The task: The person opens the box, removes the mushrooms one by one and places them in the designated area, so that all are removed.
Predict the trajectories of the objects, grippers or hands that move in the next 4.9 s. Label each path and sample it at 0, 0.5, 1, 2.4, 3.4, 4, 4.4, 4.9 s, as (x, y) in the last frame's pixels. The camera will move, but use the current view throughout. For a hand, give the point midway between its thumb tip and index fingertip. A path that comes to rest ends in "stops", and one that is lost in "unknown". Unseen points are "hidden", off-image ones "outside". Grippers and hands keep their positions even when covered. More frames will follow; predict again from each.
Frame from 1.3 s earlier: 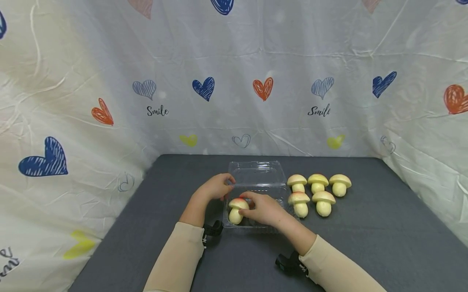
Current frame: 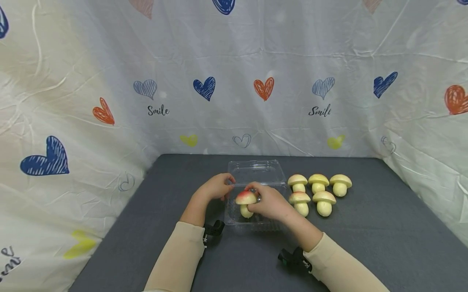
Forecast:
yellow toy mushroom with red-tipped cap: (246, 203) (250, 197) (260, 192) (304, 179) (338, 180) (350, 188) (352, 193) (349, 201)
right hand: (245, 199) (249, 193) (259, 188) (302, 175) (337, 174) (351, 182) (353, 188) (350, 196)

